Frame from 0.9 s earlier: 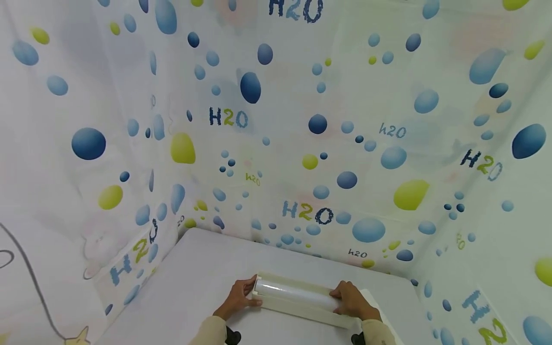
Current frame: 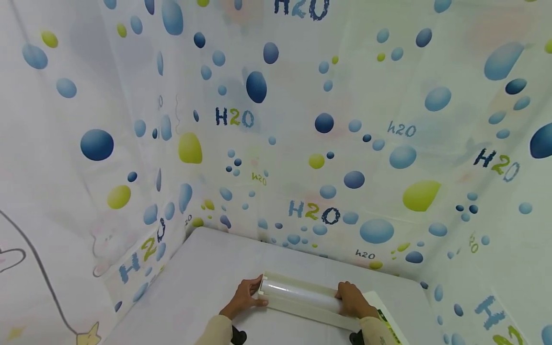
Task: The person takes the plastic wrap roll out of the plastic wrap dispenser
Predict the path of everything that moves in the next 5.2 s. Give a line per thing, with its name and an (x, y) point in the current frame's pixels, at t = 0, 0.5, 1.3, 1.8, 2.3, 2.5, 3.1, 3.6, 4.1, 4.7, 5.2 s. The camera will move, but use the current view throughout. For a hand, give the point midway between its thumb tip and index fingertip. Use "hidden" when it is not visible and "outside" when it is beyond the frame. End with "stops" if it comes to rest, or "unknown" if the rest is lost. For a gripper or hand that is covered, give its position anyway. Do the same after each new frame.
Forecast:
roll of clear plastic wrap: (304, 295) (306, 295) (310, 282) (314, 271) (314, 268) (314, 267) (315, 263) stops
right hand: (330, 303) (334, 301) (336, 292) (338, 283) (337, 280) (337, 281) (338, 277) (338, 273) (335, 275) stops

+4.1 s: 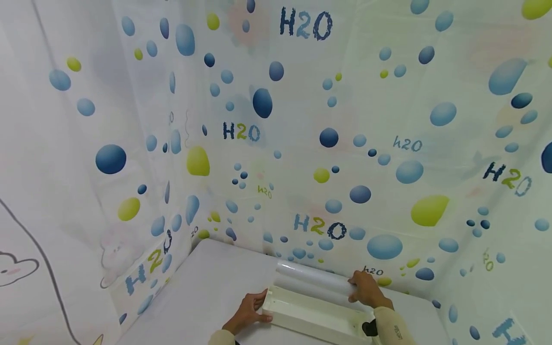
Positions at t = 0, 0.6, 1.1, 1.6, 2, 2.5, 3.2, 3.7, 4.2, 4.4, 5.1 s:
roll of clear plastic wrap: (319, 277) (318, 277) (317, 278) (317, 279) (317, 279) (317, 280) (315, 279) (313, 284) stops

